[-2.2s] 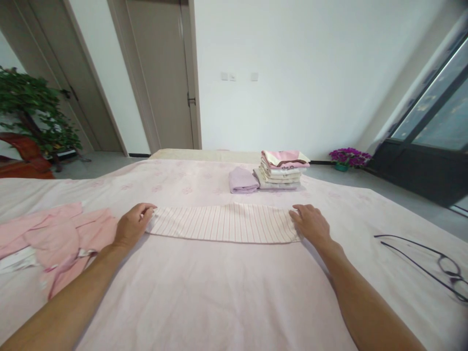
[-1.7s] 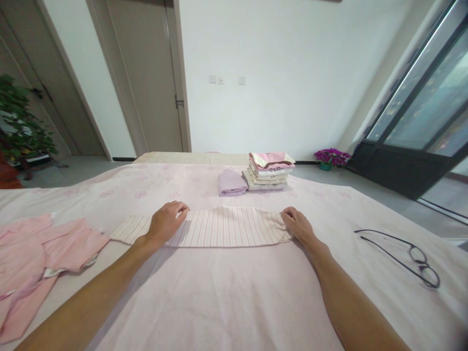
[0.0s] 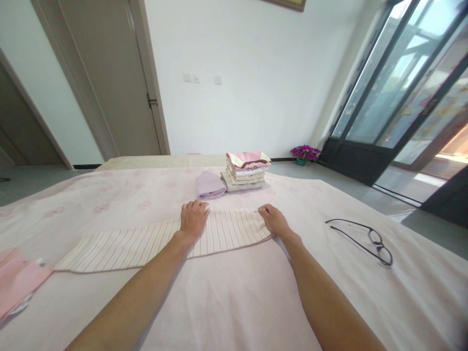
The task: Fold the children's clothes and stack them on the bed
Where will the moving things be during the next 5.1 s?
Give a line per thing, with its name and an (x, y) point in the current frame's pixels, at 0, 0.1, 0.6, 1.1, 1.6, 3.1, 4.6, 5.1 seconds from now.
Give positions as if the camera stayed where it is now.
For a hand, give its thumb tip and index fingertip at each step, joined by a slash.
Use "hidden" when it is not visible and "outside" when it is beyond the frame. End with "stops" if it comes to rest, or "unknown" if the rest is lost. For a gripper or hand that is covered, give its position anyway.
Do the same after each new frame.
cream striped children's pants: (202, 240) (202, 241) (167, 243) (167, 243) (167, 243) (159, 248) (160, 248) (154, 251)
left hand: (208, 211)/(210, 207) (212, 213)/(215, 211) (219, 229)/(223, 215) (216, 234)/(221, 221) (151, 250)/(161, 229) (75, 240)/(78, 242) (95, 244)/(87, 243) unknown
right hand: (262, 209)/(260, 213) (261, 208)/(259, 212) (258, 210)/(261, 202) (233, 226)/(232, 212) (233, 225)/(232, 212) (247, 216)/(249, 209) stops

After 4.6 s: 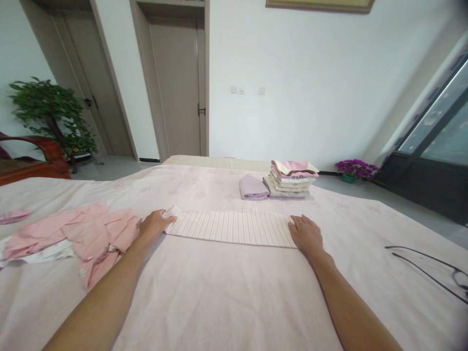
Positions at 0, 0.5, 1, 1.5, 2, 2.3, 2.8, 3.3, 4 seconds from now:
cream striped children's pants: (233, 227) (237, 226) (243, 225) (253, 222) (268, 223) (263, 222) (277, 221) (281, 229) (274, 230)
right hand: (292, 223)/(292, 218) (292, 223)/(292, 218) (294, 222)/(293, 214) (249, 228)/(243, 225) (244, 229)/(241, 225) (259, 222)/(258, 216) (294, 205)/(291, 200) (308, 231)/(300, 225) (313, 236)/(309, 224)

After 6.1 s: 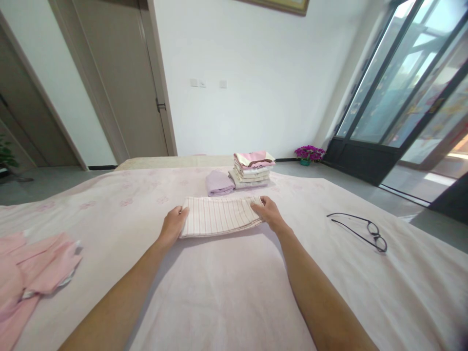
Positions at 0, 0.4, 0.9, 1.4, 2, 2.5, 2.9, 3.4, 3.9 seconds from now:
cream striped children's pants: (222, 215) (202, 224) (197, 224) (201, 219) (213, 218) (223, 216) (229, 215) (229, 216) (223, 218)
left hand: (188, 209)/(186, 218) (171, 218)/(166, 226) (172, 220)/(171, 223) (182, 207)/(183, 204) (197, 207)/(200, 201) (217, 214)/(216, 203) (224, 216)/(221, 206) (225, 218)/(222, 207) (211, 212)/(198, 202)
right hand: (253, 205)/(255, 202) (237, 209)/(238, 200) (199, 227)/(199, 213) (197, 218)/(195, 217) (215, 214)/(214, 212) (226, 214)/(227, 207) (232, 214)/(237, 200) (232, 214)/(239, 206) (237, 223)/(239, 215)

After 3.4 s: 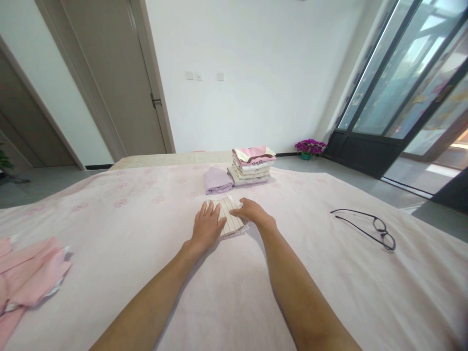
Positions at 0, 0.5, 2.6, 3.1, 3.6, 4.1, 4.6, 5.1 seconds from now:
cream striped children's pants: (228, 215) (222, 218) (212, 172) (214, 172) (212, 169) (213, 173) stops
left hand: (224, 218)/(220, 206) (209, 212)/(195, 201) (197, 208)/(195, 199) (197, 207)/(197, 199) (198, 208)/(198, 199) (198, 207)/(198, 199) (199, 207)/(199, 200) (204, 212)/(208, 207)
right hand: (231, 213)/(239, 205) (237, 223)/(239, 213) (220, 171)/(221, 168) (222, 170)/(224, 168) (217, 162)/(219, 163) (226, 170)/(228, 165) (216, 178)/(219, 171) (229, 212)/(232, 203)

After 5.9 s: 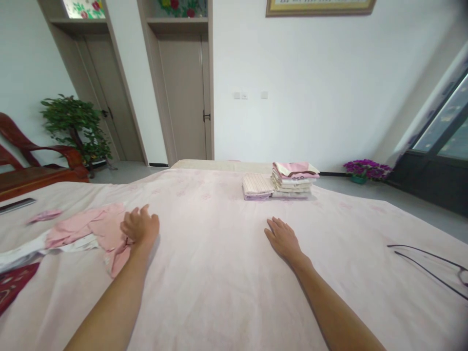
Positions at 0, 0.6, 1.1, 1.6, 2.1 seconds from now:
pink leggings with daisies: (106, 227) (107, 222) (106, 224) (119, 220) (219, 234)
left hand: (153, 214)/(148, 208) (127, 226)/(118, 222) (130, 226)/(118, 218) (152, 206)/(150, 199) (258, 262)/(266, 257)

